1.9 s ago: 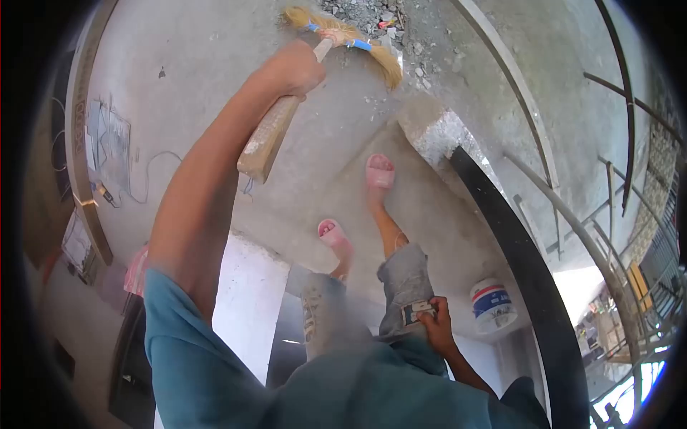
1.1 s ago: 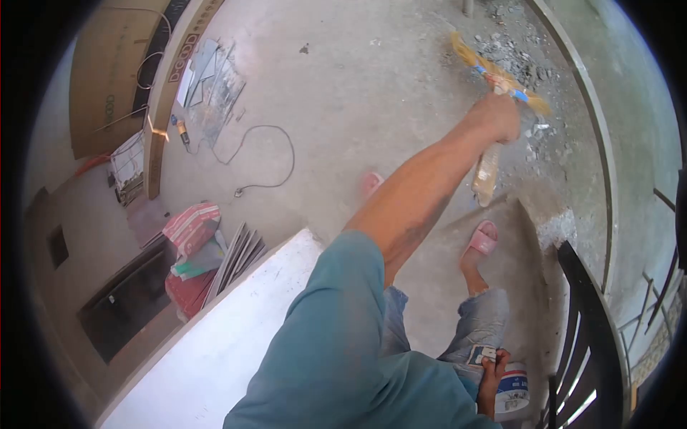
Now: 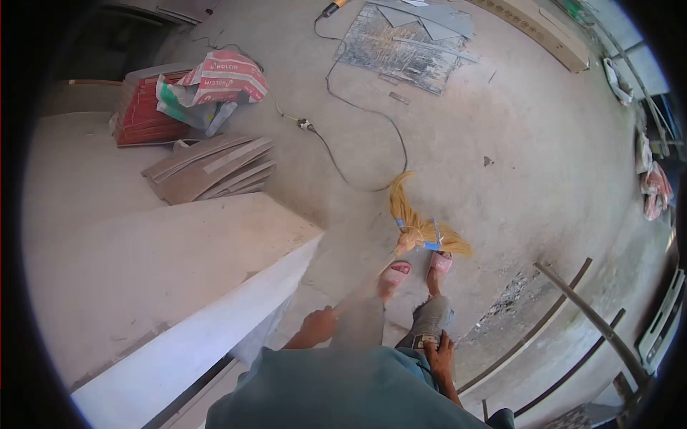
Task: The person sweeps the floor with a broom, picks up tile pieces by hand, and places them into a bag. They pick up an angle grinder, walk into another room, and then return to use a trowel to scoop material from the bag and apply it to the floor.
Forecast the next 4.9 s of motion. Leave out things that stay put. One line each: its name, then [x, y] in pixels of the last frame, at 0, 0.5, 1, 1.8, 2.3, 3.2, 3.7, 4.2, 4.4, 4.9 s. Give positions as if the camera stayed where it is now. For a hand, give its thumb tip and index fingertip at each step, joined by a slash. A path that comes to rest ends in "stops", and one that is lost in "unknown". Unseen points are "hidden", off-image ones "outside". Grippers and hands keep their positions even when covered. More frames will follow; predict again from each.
straw broom with wooden handle: [399, 252] [359, 272] [336, 283] stops
white open sack with red print: [617, 82] [617, 82] [617, 82] [617, 82] [617, 82] [616, 80] [632, 79] [613, 98] [597, 100] [551, 40]

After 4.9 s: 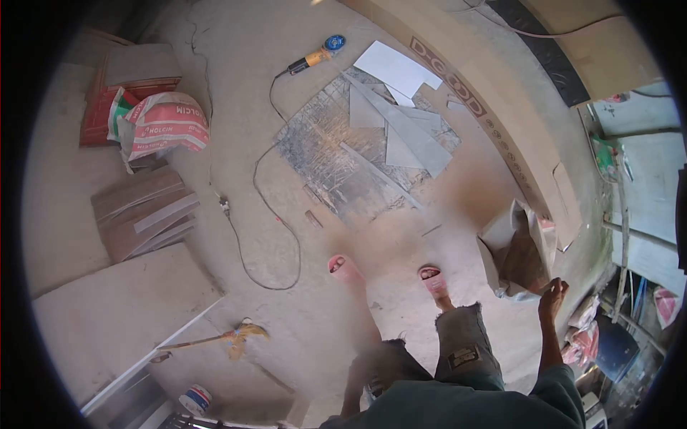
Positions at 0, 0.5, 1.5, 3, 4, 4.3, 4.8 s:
white open sack with red print: [517, 252] [471, 220] [480, 207] [473, 202] [480, 204] [488, 211] [485, 215]
long thin tile strip: [381, 175] [381, 175] [372, 180] [447, 192] stops
long tapered gray tile offcut: [406, 127] [406, 127] [406, 127] [406, 127] [414, 163] [435, 190] [423, 200]
left hand: [355, 355]/[360, 355] [307, 305]/[301, 300] [389, 188]/[382, 195] [380, 142]/[383, 123] [387, 154]/[394, 139] [449, 183]/[455, 176] [427, 188]/[431, 177]
right hand: [553, 289]/[552, 285] [504, 246]/[512, 223] [501, 233]/[513, 211] [493, 225]/[506, 206] [491, 227]/[506, 208] [490, 227]/[505, 212] [489, 235]/[505, 217]

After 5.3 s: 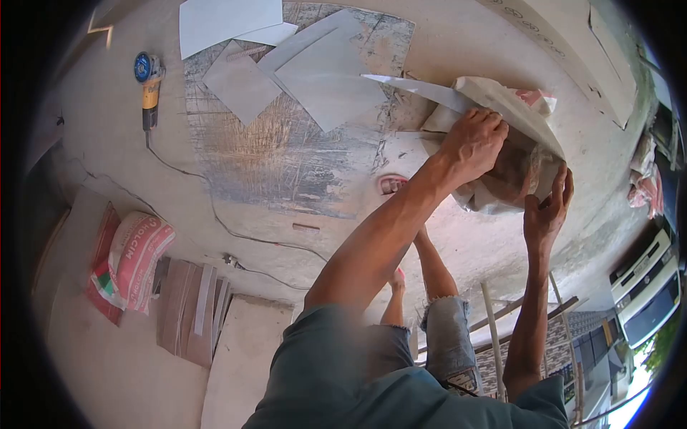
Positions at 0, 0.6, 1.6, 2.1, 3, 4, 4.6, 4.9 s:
white open sack with red print: [505, 142] [485, 136] [476, 119] [495, 133] [491, 134] [494, 132] [486, 136] [486, 136]
long tapered gray tile offcut: [445, 97] [430, 75] [430, 75] [430, 75] [430, 75] hidden hidden hidden
broad gray tile offcut: [331, 82] [330, 75] [550, 120] [496, 106] [491, 151] hidden hidden hidden
left hand: [479, 135]/[486, 124] [341, 102]/[299, 119] [528, 161]/[527, 148] [485, 155]/[455, 134] [496, 168]/[491, 144] [480, 155]/[485, 140] [202, 112]/[181, 100] [193, 37]/[183, 39]
right hand: [537, 198]/[562, 160] [524, 185]/[511, 159] [446, 183]/[450, 165] [470, 187]/[468, 179] [504, 196]/[531, 164] [523, 180]/[544, 150] [305, 132]/[327, 105] [257, 14]/[285, 2]

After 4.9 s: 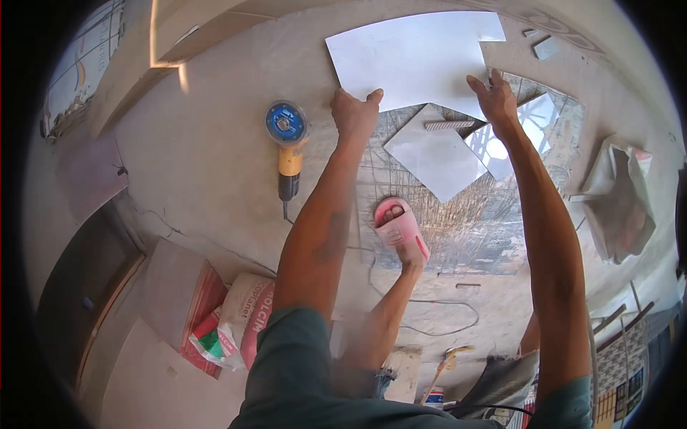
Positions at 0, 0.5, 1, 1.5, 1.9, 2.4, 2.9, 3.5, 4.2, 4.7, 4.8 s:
large white notched tile: [413, 61] [437, 112] [547, 258] [519, 317] [407, 361] [381, 366] [375, 361] stops
gray notched tile: [517, 134] [517, 134] [517, 134] [517, 134] [517, 134] [517, 134] [517, 134] [517, 134] [517, 134] [531, 151] [544, 177]
left hand: [379, 94]/[351, 91] [367, 160]/[355, 148] [568, 278]/[589, 236] [494, 421]/[485, 416] [406, 411]/[404, 412] [383, 393]/[386, 393] [377, 397]/[373, 400] [412, 309]/[398, 300] [473, 163]/[473, 128] [456, 97]/[466, 86] [454, 98]/[463, 87]
right hand: [471, 81]/[492, 71] [535, 140]/[528, 120] [605, 274]/[597, 255] unknown

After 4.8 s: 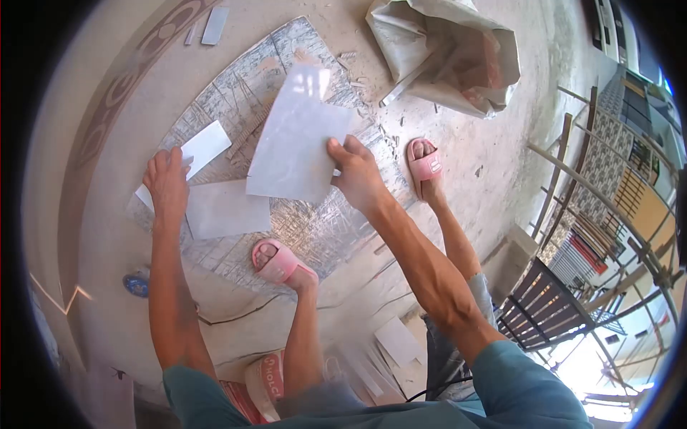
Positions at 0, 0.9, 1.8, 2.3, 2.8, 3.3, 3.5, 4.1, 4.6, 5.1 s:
white open sack with red print: [445, 54] [443, 37] [460, 50] [458, 55] [458, 55] [467, 53] [471, 40] [454, 40] [465, 61] [465, 61]
white rectangular tile strip: [189, 159] [249, 196] hidden hidden hidden hidden hidden hidden hidden hidden
small gray rectangular tile: [228, 208] [228, 208] [228, 208] [240, 208] [259, 255] [448, 70] hidden hidden hidden hidden
small ribbed tile sliver: [247, 131] [247, 131] [247, 131] [247, 131] [427, 65] hidden hidden hidden hidden hidden
small blue-gray tile scraps: [214, 25] [214, 25] [214, 25] [214, 25] [214, 25] [214, 25] [214, 25] [214, 25] [250, 15] [459, 159]
left hand: [182, 168]/[177, 154] [251, 189]/[242, 182] [403, 109]/[400, 83] [225, 232]/[211, 186] [254, 277]/[246, 270] [462, 75]/[448, 64] [497, 51]/[491, 44] [226, 40]/[188, 47] [273, 20]/[249, 26] [477, 156]/[455, 158]
right hand: [332, 137]/[328, 136] [472, 8]/[479, 2] [536, 100]/[539, 63] [271, 131]/[254, 120] [430, 88]/[444, 81] [524, 74]/[518, 61] [531, 77]/[529, 54] [518, 71]/[519, 45] [474, 143]/[481, 126] [509, 169]/[504, 156]

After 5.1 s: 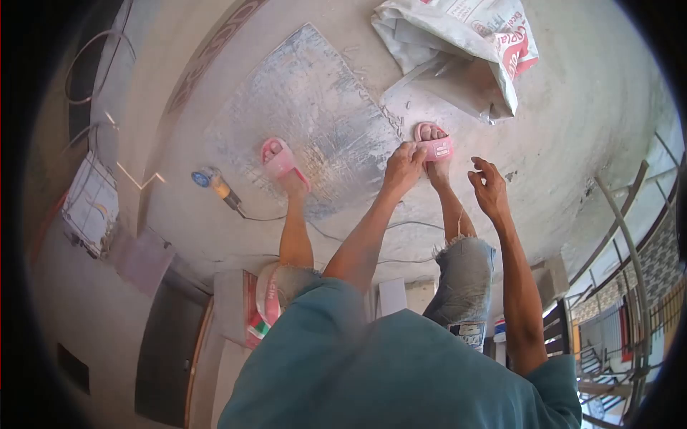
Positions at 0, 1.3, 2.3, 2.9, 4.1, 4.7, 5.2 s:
large scratched dark square tile: [311, 127] [295, 171] [286, 289] [367, 332] [386, 305] stops
short gray tile scrap: hidden hidden [420, 196] [420, 196] [420, 196] [424, 182] [399, 240]
left hand: [425, 149]/[415, 146] [370, 261]/[368, 258] [355, 385]/[347, 361] [401, 379]/[398, 379] [393, 291]/[390, 286] [389, 198]/[391, 203] [429, 324]/[433, 318]
right hand: [472, 173]/[474, 158] [365, 221]/[369, 211] [280, 344]/[266, 331] [370, 376]/[361, 370] [446, 265]/[450, 252] [421, 178]/[427, 172] [492, 215]/[494, 200]

